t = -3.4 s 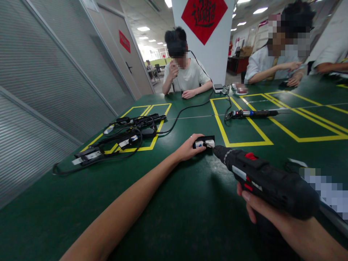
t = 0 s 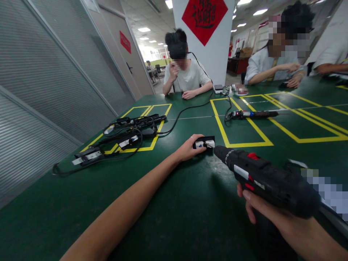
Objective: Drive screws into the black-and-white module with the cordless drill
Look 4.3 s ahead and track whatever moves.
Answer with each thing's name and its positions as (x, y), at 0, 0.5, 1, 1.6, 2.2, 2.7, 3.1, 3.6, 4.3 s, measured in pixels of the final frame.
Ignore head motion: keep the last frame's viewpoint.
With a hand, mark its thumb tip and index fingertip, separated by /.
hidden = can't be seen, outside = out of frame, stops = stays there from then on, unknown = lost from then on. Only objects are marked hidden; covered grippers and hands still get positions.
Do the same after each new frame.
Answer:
right hand: (245, 190)/(244, 201) (244, 192)/(247, 208) (245, 190)/(241, 202) (246, 191)/(243, 200) (246, 190)/(245, 200) (245, 189)/(245, 198) (244, 189)/(244, 196) (244, 189)/(243, 196) (245, 190)/(250, 212)

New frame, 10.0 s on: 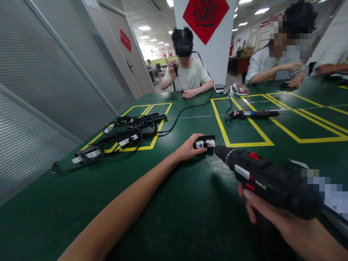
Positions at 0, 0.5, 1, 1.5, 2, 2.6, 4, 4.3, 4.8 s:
right hand: (244, 192)/(253, 219) (245, 190)/(243, 199) (245, 187)/(243, 200) (245, 186)/(244, 202) (259, 205)/(249, 196) (246, 189)/(242, 199) (246, 188)/(243, 200) stops

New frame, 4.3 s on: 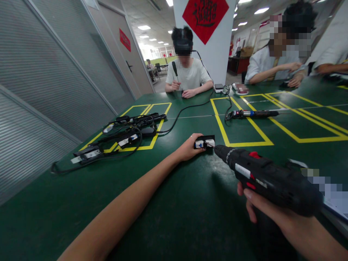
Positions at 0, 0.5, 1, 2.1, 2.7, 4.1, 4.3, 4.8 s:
right hand: (246, 187)/(246, 201) (247, 187)/(246, 200) (245, 189)/(248, 207) (245, 189)/(242, 200) (245, 190)/(250, 212) unknown

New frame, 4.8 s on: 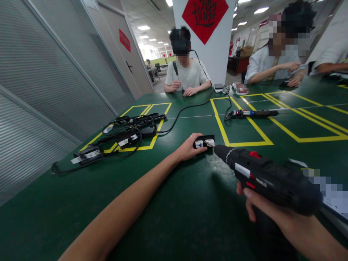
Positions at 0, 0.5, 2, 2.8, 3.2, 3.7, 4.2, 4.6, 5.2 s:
right hand: (246, 186)/(244, 196) (247, 188)/(245, 199) (246, 187)/(245, 198) (248, 186)/(247, 203) (248, 186)/(248, 206) (248, 188)/(246, 206) (247, 188)/(243, 202) (248, 189)/(242, 203) (248, 187)/(253, 210)

